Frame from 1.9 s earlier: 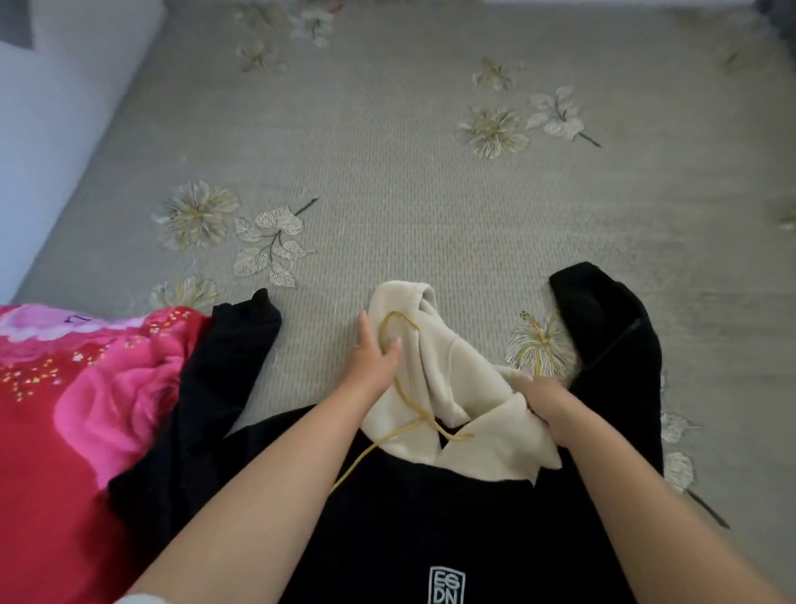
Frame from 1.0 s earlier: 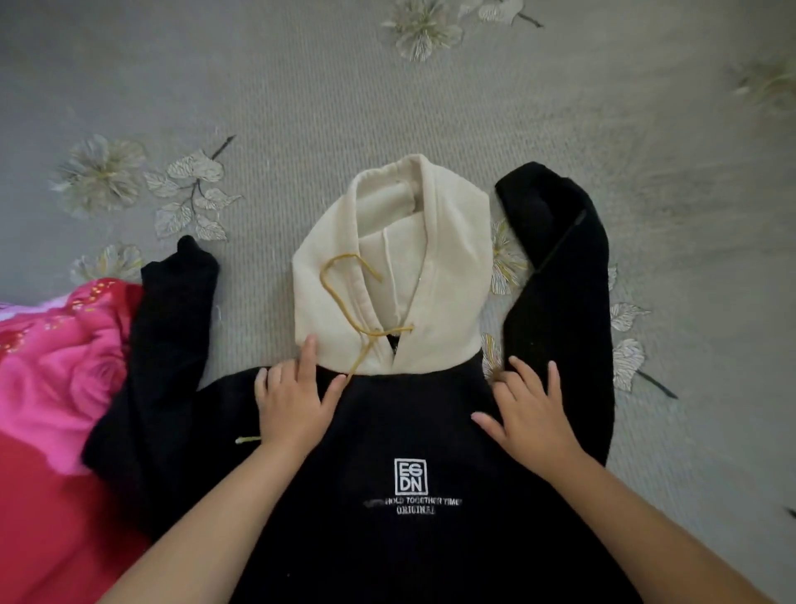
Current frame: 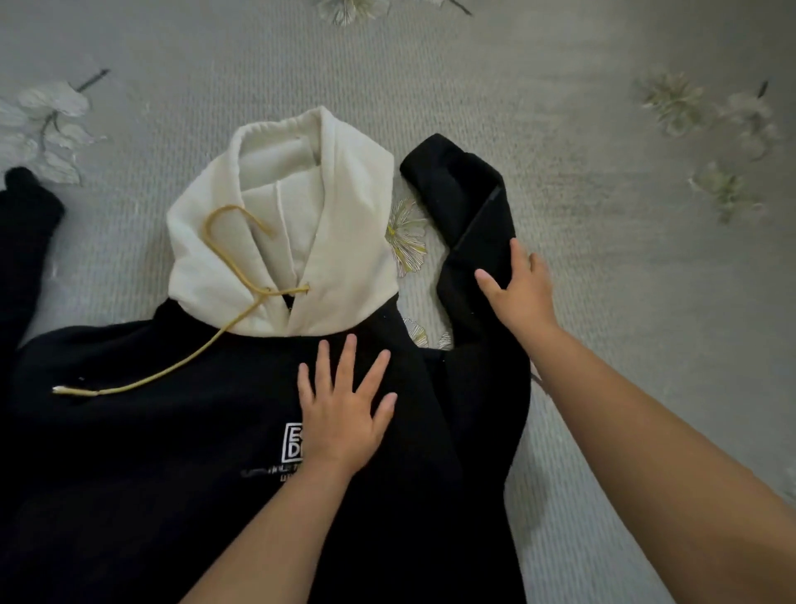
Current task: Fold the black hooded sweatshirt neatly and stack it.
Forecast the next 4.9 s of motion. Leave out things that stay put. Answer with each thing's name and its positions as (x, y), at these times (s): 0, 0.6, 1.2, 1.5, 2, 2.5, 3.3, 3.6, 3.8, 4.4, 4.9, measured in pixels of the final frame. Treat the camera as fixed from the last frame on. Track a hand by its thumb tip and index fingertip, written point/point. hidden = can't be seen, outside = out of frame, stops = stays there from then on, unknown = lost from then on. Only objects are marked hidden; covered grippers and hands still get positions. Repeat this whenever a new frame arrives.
black sweatshirt with cream hood: (280, 486) (374, 536) (545, 477) (687, 478) (638, 415) (673, 454) outside outside outside (244, 546) (288, 503)
left hand: (389, 395)/(377, 367) (510, 406)/(468, 360) (563, 367)/(542, 329) (622, 352)/(604, 356) (765, 448)/(682, 425) (675, 419)/(673, 372) outside outside outside/(16, 582) (158, 469)/(153, 408) (186, 400)/(166, 340)
right hand: (477, 268)/(514, 235) (763, 372)/outside (783, 418)/outside outside outside outside (114, 464)/(168, 393) (91, 582)/(122, 490) (245, 544)/(267, 465) (435, 329)/(441, 330) (477, 307)/(507, 307)

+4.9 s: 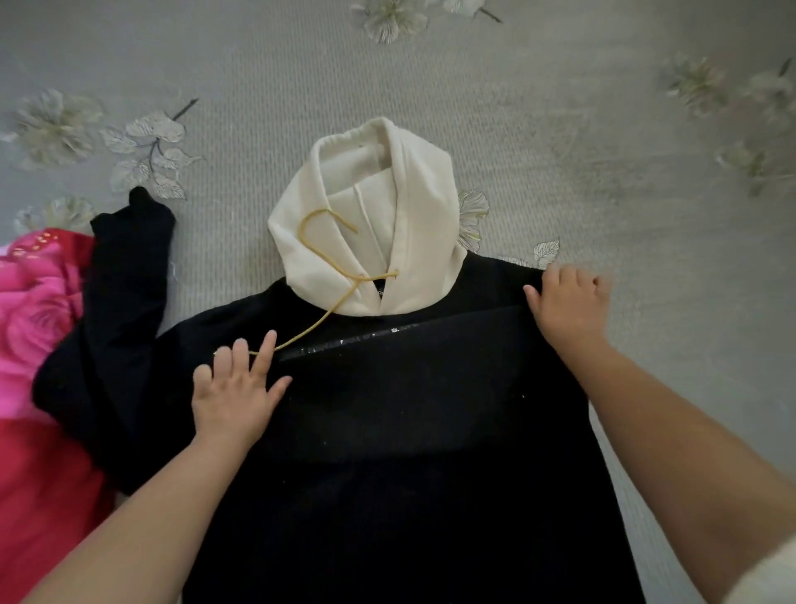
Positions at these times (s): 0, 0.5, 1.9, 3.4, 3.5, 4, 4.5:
black sweatshirt with cream hood: (398, 442) (396, 445) (336, 471) (421, 473) (424, 476) (395, 406) (390, 346)
left hand: (289, 373)/(272, 323) (269, 384)/(253, 337) (197, 294)/(167, 235) (384, 488)/(365, 437) (370, 456)/(349, 406) (303, 266)/(264, 223) (331, 195)/(308, 164)
right hand: (532, 283)/(557, 282) (405, 361)/(426, 328) (363, 384)/(375, 339) (536, 453)/(529, 403) (514, 423)/(506, 378) (419, 207)/(448, 183) (387, 159)/(414, 144)

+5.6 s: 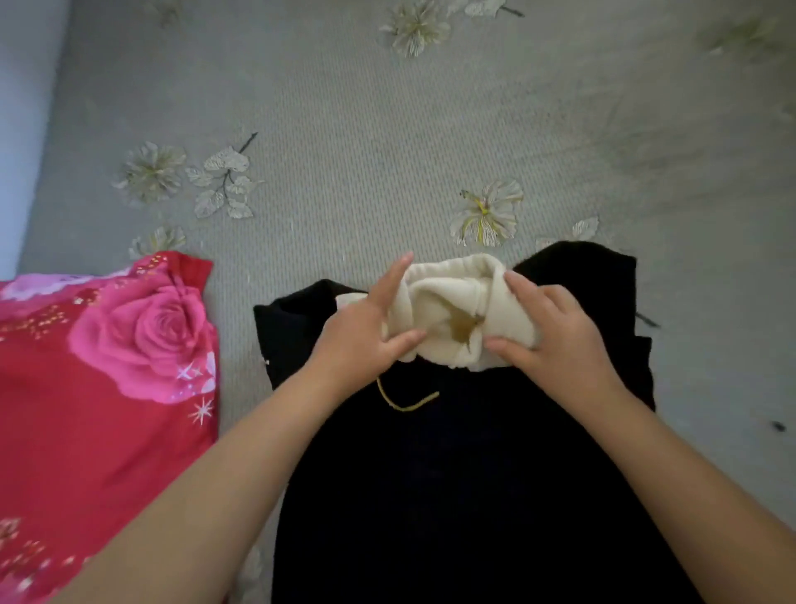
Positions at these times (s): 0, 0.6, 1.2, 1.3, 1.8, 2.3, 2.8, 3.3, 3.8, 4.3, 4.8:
black sweatshirt with cream hood: (454, 430) (477, 489) (463, 477) (463, 477) (463, 477) (471, 507) (482, 538) (489, 534) (483, 522) (483, 549) outside
left hand: (430, 327)/(411, 244) outside/(433, 554) outside outside outside outside/(403, 586) (390, 597)/(349, 552) (478, 545)/(462, 492) (497, 593)/(475, 538) outside outside
right hand: (480, 341)/(501, 268) outside/(539, 548) outside outside outside (489, 469)/(490, 425) (496, 601)/(507, 581) (539, 585)/(523, 520) outside/(625, 574) outside outside

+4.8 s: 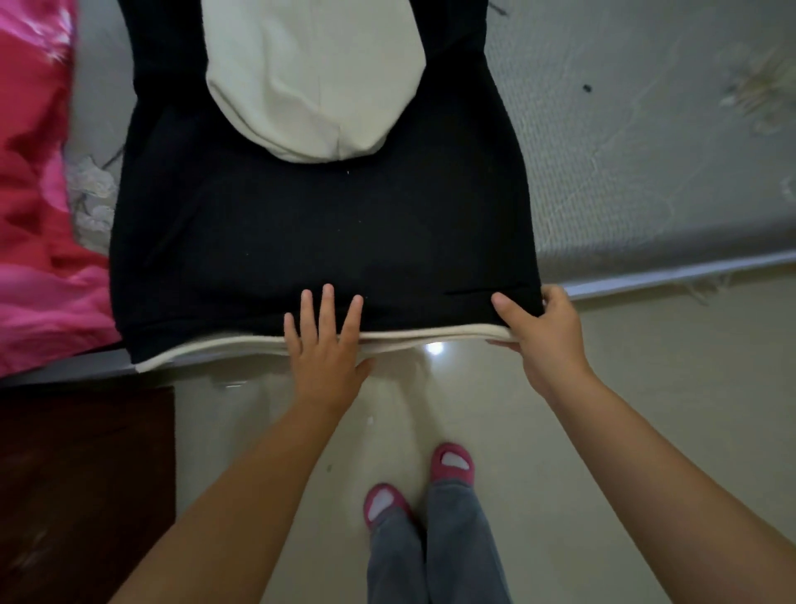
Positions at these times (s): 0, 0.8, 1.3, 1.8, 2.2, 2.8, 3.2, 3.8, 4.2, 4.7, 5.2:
black sweatshirt with cream hood: (323, 143) (318, 121) (324, 110) (320, 191) (274, 265) (330, 157) (313, 143) (332, 193) (295, 142) (309, 143) (335, 127)
left hand: (361, 382)/(348, 310) (280, 239)/(260, 228) (232, 284)/(225, 219) (241, 387)/(141, 295) outside/(17, 336) (178, 38)/outside (217, 63)/(197, 21) (185, 119)/(164, 101) (300, 142)/(302, 100) (350, 167)/(346, 146) (355, 287)/(341, 207)
right hand: (491, 293)/(513, 288) (419, 252)/(404, 183) (435, 212)/(462, 125) (440, 351)/(461, 216) (413, 430)/(447, 257) (359, 19)/outside (359, 73)/(380, 60) (425, 81)/(445, 62) (477, 164)/(524, 137) (470, 196)/(531, 181) (517, 116)/(567, 62)

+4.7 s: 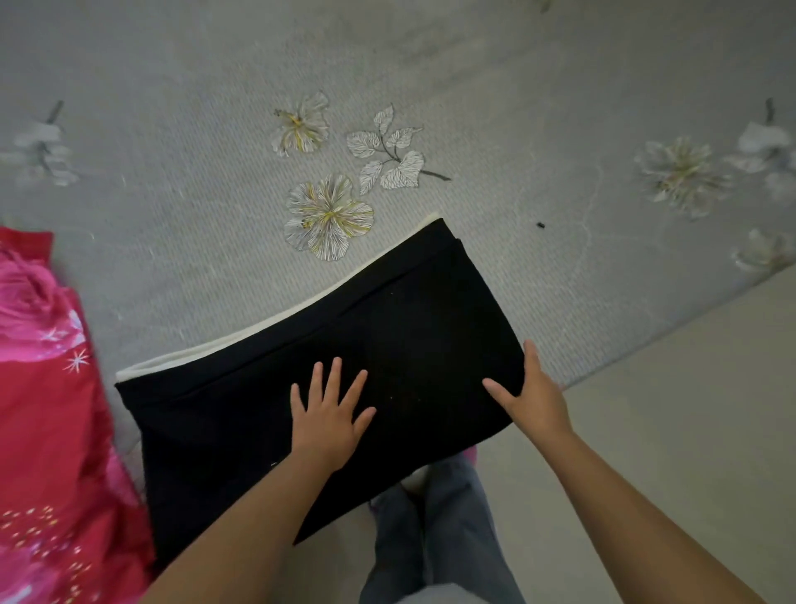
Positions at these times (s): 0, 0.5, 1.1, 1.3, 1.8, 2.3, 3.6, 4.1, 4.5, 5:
black sweatshirt with cream hood: (330, 380) (353, 373) (356, 373) (357, 369) (362, 367) (362, 362) hidden hidden hidden hidden
left hand: (376, 398)/(358, 361) (419, 512)/(378, 431) (405, 508)/(359, 437) (373, 503)/(348, 444) (345, 460)/(348, 407) (382, 459)/(344, 408) unknown
right hand: (482, 379)/(525, 339) (502, 313)/(527, 256) (446, 443)/(396, 400) (461, 431)/(415, 388) (455, 453)/(413, 388) (444, 386)/(404, 373) unknown

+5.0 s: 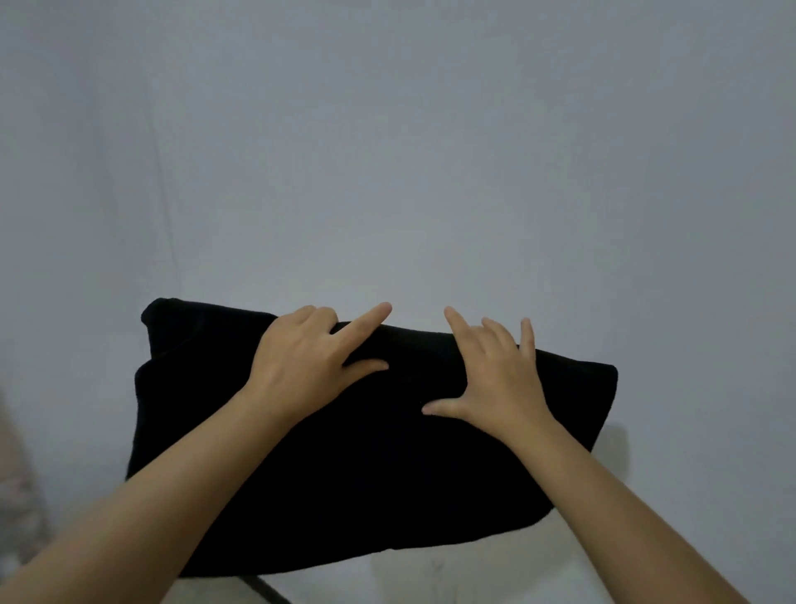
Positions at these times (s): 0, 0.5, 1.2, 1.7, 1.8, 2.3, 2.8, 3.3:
black sweatshirt with cream hood: (373, 436) (233, 395) (91, 421) outside outside outside outside outside
left hand: (387, 362)/(375, 323) (208, 348)/(204, 319) (49, 386)/(29, 360) outside outside outside outside outside
right hand: (413, 405)/(441, 300) (257, 356)/(245, 317) (87, 380)/(62, 356) outside outside outside outside outside

